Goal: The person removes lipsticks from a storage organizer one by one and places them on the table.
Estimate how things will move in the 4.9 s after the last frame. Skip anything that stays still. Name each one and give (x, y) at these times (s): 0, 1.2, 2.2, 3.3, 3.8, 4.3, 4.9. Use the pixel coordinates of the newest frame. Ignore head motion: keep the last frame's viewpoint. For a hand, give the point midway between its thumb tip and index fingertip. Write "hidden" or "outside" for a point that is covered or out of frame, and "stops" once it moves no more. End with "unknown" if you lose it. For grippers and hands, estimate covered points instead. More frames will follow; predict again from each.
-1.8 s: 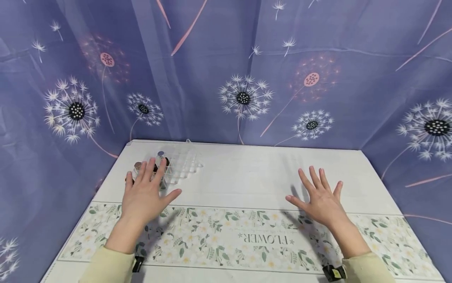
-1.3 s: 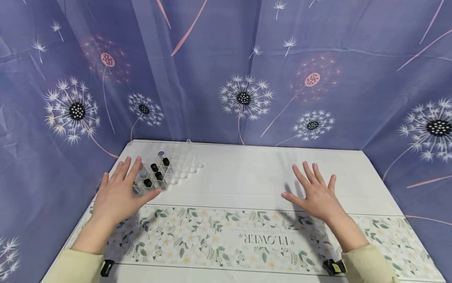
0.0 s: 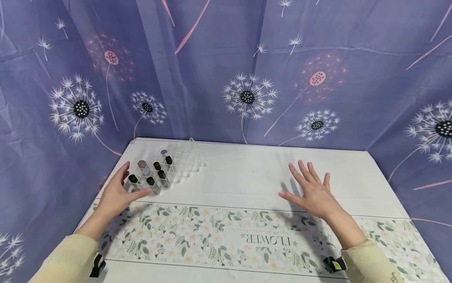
clear plastic lipstick organizer: (169, 167) (170, 167) (176, 167) (210, 172) (224, 173) (235, 174) (240, 175)
black lipstick: (135, 182) (134, 182) (141, 178) (177, 172) (190, 169) (201, 168) (206, 169)
rose gold lipstick: (143, 167) (142, 167) (151, 165) (189, 161) (203, 160) (214, 159) (219, 160)
silver lipstick: (147, 174) (146, 173) (153, 172) (189, 169) (201, 169) (212, 167) (219, 168)
left hand: (141, 175) (147, 176) (154, 175) (189, 173) (201, 171) (212, 170) (219, 171)

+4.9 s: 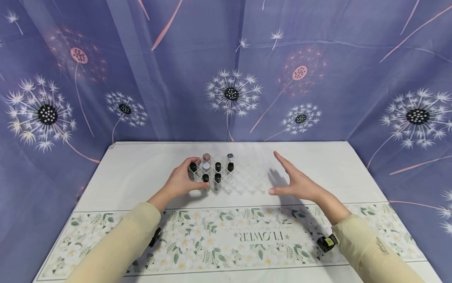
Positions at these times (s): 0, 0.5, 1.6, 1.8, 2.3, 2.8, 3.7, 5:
left hand: (207, 171) (208, 171) (196, 166) (194, 166) (193, 165) (194, 163) (197, 165) (200, 165)
right hand: (274, 170) (270, 167) (263, 167) stops

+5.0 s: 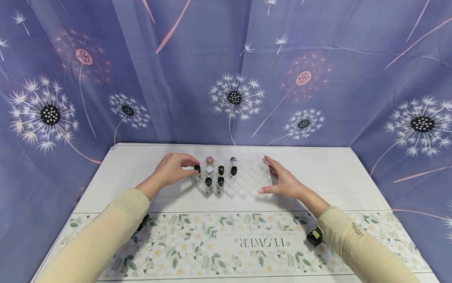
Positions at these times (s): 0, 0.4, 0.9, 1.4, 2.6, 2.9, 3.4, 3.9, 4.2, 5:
black lipstick: (198, 171) (197, 168) (195, 164) (187, 161) (181, 191) (183, 198) (182, 206) (180, 212) stops
left hand: (201, 168) (200, 164) (197, 158) (189, 155) (183, 185) (185, 193) (184, 201) (183, 209) (182, 210) (183, 206)

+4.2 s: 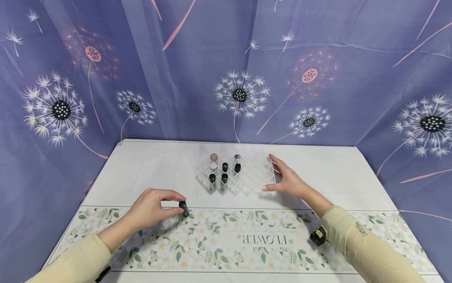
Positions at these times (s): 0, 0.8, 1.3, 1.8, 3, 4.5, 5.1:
left hand: (187, 206) (188, 202) (192, 183) (198, 163) (211, 153) (217, 156) (219, 157)

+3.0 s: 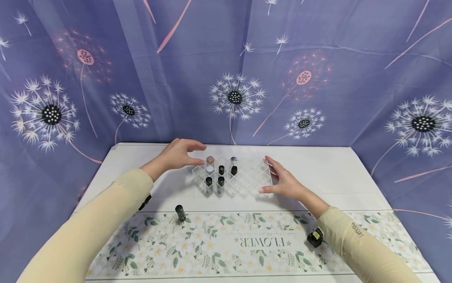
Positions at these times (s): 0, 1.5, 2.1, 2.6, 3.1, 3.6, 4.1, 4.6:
rose gold lipstick: (210, 162) (210, 161) (210, 161) (209, 157) (208, 153) (202, 161) (202, 182) (199, 199)
left hand: (207, 156) (213, 159) (215, 159) (213, 155) (210, 147) (204, 155) (204, 175) (202, 193)

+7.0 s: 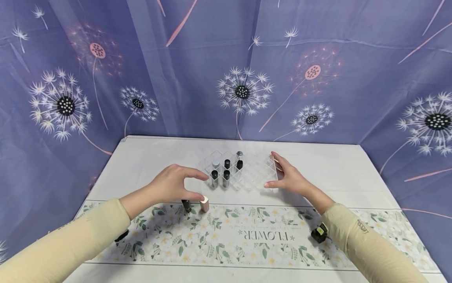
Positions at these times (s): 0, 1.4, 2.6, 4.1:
left hand: (209, 189) (212, 156) (216, 159) (219, 164)

